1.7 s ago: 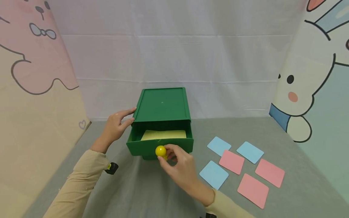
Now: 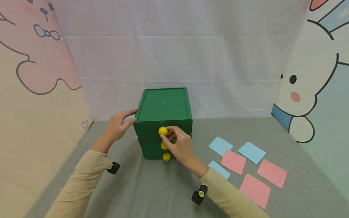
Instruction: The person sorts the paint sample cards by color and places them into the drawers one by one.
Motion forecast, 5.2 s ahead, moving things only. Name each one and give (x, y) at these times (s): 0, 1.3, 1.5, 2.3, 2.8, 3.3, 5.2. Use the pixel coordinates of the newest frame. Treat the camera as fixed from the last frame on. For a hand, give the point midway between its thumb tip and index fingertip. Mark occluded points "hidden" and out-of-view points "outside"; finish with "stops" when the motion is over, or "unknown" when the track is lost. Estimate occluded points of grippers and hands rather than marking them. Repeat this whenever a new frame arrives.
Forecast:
green middle drawer with yellow knob: (161, 143) (161, 143) (161, 143) (164, 142) (165, 147) (165, 151) (163, 163)
right hand: (162, 133) (166, 146) (165, 146) (164, 146) (164, 152) (164, 162) (164, 183)

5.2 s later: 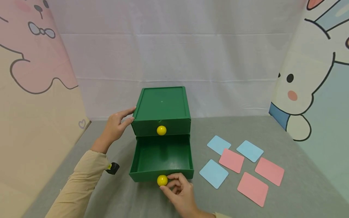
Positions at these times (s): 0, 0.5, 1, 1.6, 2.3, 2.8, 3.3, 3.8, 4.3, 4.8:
light blue paint sample card: (214, 174) (214, 174) (214, 174) (213, 173) (213, 170) (213, 146) (192, 145) (167, 150) (153, 154) (150, 157)
right hand: (162, 182) (177, 173) (203, 162) (217, 177) (218, 172) (217, 150) (198, 147) (174, 153) (159, 156) (156, 158)

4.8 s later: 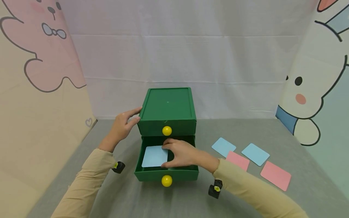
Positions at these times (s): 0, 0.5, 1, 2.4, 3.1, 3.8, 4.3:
light blue paint sample card: (224, 147) (224, 147) (224, 147) (224, 147) (224, 146) (225, 145) (227, 134)
right hand: (161, 157) (159, 158) (162, 153) (224, 144) (226, 148) (230, 140) (234, 129)

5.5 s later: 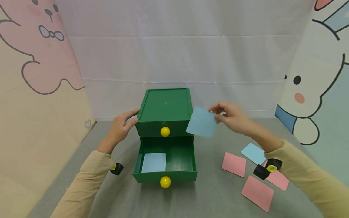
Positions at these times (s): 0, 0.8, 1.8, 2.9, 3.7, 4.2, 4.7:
light blue paint sample card: (202, 123) (175, 151) (168, 162) stops
right hand: (210, 114) (181, 142) (172, 155) (193, 135) (242, 133) (256, 148) (258, 155)

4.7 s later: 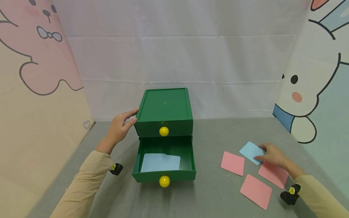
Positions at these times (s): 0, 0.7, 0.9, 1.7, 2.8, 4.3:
light blue paint sample card: (252, 153) (252, 151) (251, 146) (223, 132) (173, 154) (176, 160)
right hand: (256, 153) (261, 145) (260, 140) (232, 124) (180, 143) (192, 141)

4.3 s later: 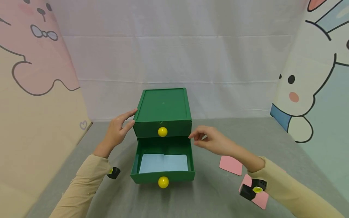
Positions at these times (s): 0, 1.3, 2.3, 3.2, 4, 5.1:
green middle drawer with yellow knob: (163, 164) (163, 164) (163, 163) (163, 159) (163, 154) (164, 149)
right hand: (191, 142) (170, 189) (166, 182) (167, 173) (167, 165) (166, 155)

